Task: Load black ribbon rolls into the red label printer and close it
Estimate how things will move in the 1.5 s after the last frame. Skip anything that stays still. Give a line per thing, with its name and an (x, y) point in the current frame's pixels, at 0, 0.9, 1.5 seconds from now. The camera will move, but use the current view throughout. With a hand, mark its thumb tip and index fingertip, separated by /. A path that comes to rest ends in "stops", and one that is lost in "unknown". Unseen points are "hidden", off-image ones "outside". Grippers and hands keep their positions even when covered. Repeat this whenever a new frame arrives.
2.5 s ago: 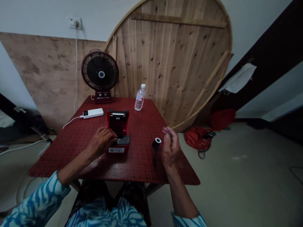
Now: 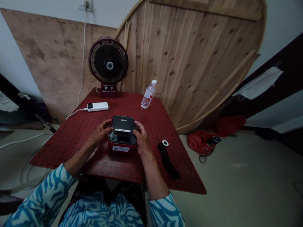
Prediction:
left hand: (115, 128)/(114, 120) (111, 134)/(114, 122) (122, 126)/(125, 124)
right hand: (134, 131)/(134, 122) (139, 133)/(134, 128) (139, 133)/(134, 128)

